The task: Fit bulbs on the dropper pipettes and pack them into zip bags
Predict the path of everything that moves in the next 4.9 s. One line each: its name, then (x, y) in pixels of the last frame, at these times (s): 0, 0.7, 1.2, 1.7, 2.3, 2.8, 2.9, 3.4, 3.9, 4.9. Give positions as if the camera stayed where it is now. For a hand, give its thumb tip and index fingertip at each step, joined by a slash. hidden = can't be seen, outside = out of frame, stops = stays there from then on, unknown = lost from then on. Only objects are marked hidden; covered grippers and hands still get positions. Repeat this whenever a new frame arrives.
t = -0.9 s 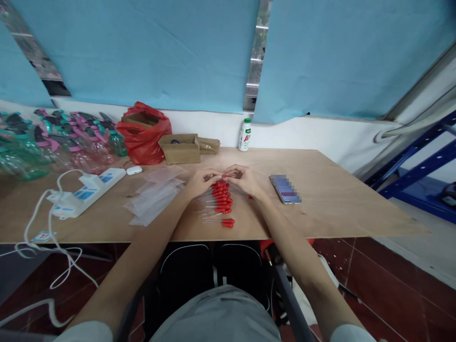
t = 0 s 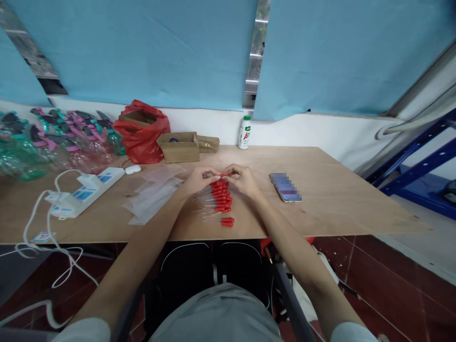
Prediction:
clear glass pipette: (215, 176) (215, 174) (213, 177) (213, 171) (214, 172) (214, 173) (214, 173) (213, 168) (210, 162) (206, 166)
left hand: (221, 177)/(221, 176) (222, 176)/(220, 176) (221, 179)/(219, 178) (218, 170)/(219, 173) (218, 173)/(219, 173) (219, 174)/(219, 175) (219, 174)/(219, 175) (217, 167)/(216, 166) (196, 151)/(215, 162) (194, 154)/(200, 166)
right hand: (222, 176)/(223, 175) (221, 175)/(221, 177) (218, 180)/(218, 181) (221, 174)/(220, 174) (222, 174)/(221, 174) (221, 175)/(221, 176) (221, 175)/(220, 176) (222, 171)/(222, 172) (226, 167)/(225, 168) (219, 172)/(220, 171)

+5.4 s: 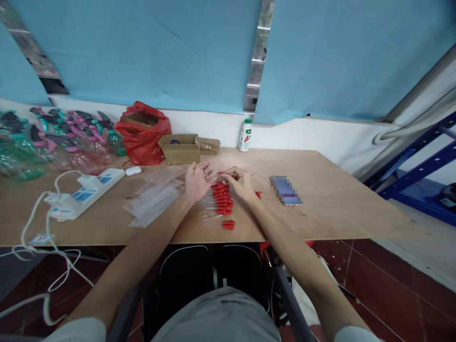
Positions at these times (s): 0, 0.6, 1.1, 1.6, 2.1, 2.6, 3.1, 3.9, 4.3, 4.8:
red rubber bulb: (224, 173) (225, 173) (224, 173) (221, 172) (221, 172) (222, 174) (222, 170) (221, 188) (221, 188) (222, 185)
clear glass pipette: (209, 171) (211, 171) (209, 171) (207, 171) (207, 171) (209, 173) (209, 170) (209, 187) stops
left hand: (198, 158)/(202, 170) (199, 159)/(203, 170) (198, 161)/(203, 169) (195, 160)/(200, 169) (194, 159)/(199, 169) (198, 160)/(202, 171) (197, 158)/(204, 167) (199, 169)/(199, 170) (199, 173)/(203, 170) (195, 178)/(201, 170)
right hand: (222, 175)/(223, 175) (223, 175)/(225, 177) (223, 175)/(224, 177) (220, 175)/(221, 173) (220, 177)/(220, 173) (221, 177)/(222, 176) (222, 174)/(222, 172) (214, 196)/(214, 192) (212, 196)/(213, 192) (226, 171)/(222, 179)

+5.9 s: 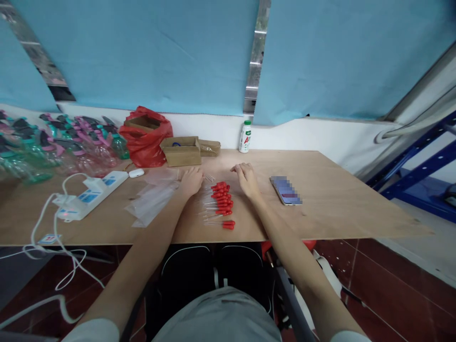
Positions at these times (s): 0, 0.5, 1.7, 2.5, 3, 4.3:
red rubber bulb: hidden hidden (246, 180) (240, 180) (230, 177) (229, 179)
red rubber bulb: (257, 194) (257, 194) (242, 194) (233, 189) stops
left hand: (203, 176)/(203, 176) (208, 168)/(209, 166) (212, 171)/(215, 173) (213, 171)/(215, 172) (218, 176)/(221, 175) (220, 178)/(225, 178)

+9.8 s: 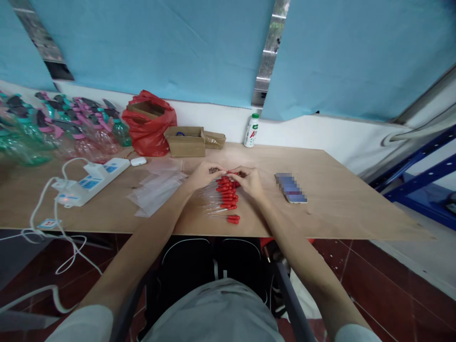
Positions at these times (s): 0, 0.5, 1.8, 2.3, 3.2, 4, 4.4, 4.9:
red rubber bulb: (232, 172) (233, 171) (231, 168) (231, 168) (229, 166) (233, 163) (235, 160) (245, 163)
clear glass pipette: (219, 170) (220, 169) (216, 164) (217, 164) (216, 164) (222, 162) (224, 160) (232, 162)
left hand: (227, 172)/(227, 173) (228, 171)/(228, 171) (206, 149)/(207, 162) (206, 151)/(207, 162) (208, 151)/(209, 162) (216, 151)/(216, 163) (221, 155)/(222, 157) (214, 161)/(214, 161)
right hand: (228, 174)/(228, 174) (228, 172)/(228, 172) (229, 170)/(229, 170) (230, 170)/(229, 171) (229, 168)/(228, 169) (234, 163)/(235, 164) (236, 162)/(238, 161) (246, 162)/(247, 162)

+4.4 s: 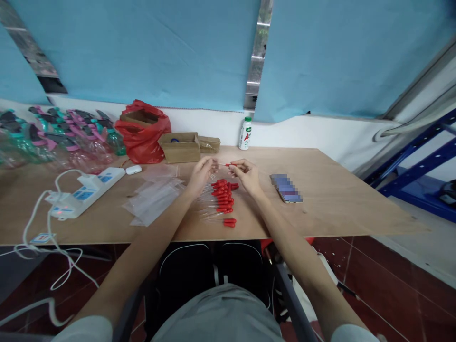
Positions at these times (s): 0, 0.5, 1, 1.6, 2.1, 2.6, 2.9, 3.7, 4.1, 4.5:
red rubber bulb: (229, 164) (239, 166) (226, 181) (220, 186) hidden hidden hidden hidden hidden hidden
clear glass pipette: (217, 164) (226, 166) (213, 184) (208, 189) hidden hidden hidden hidden hidden hidden
red rubber bulb: (234, 186) (234, 186) (234, 186) (234, 186) (234, 186) (234, 186) (234, 186) (234, 186) (237, 183) (240, 171)
left hand: (214, 160)/(215, 162) (208, 165)/(208, 165) (204, 171)/(206, 170) (208, 172)/(208, 172) (204, 175)/(205, 176) (203, 178)/(205, 176) (199, 176)/(199, 178) (200, 170)/(202, 164) (203, 167)/(206, 164) (212, 167)/(214, 170)
right hand: (230, 166)/(232, 165) (239, 165)/(241, 165) (223, 181)/(225, 179) (211, 209)/(214, 202) (214, 187)/(217, 191) (229, 168)/(226, 180) (230, 167)/(228, 179) (237, 178)/(232, 178) (234, 185)/(235, 185) (234, 171)/(232, 172)

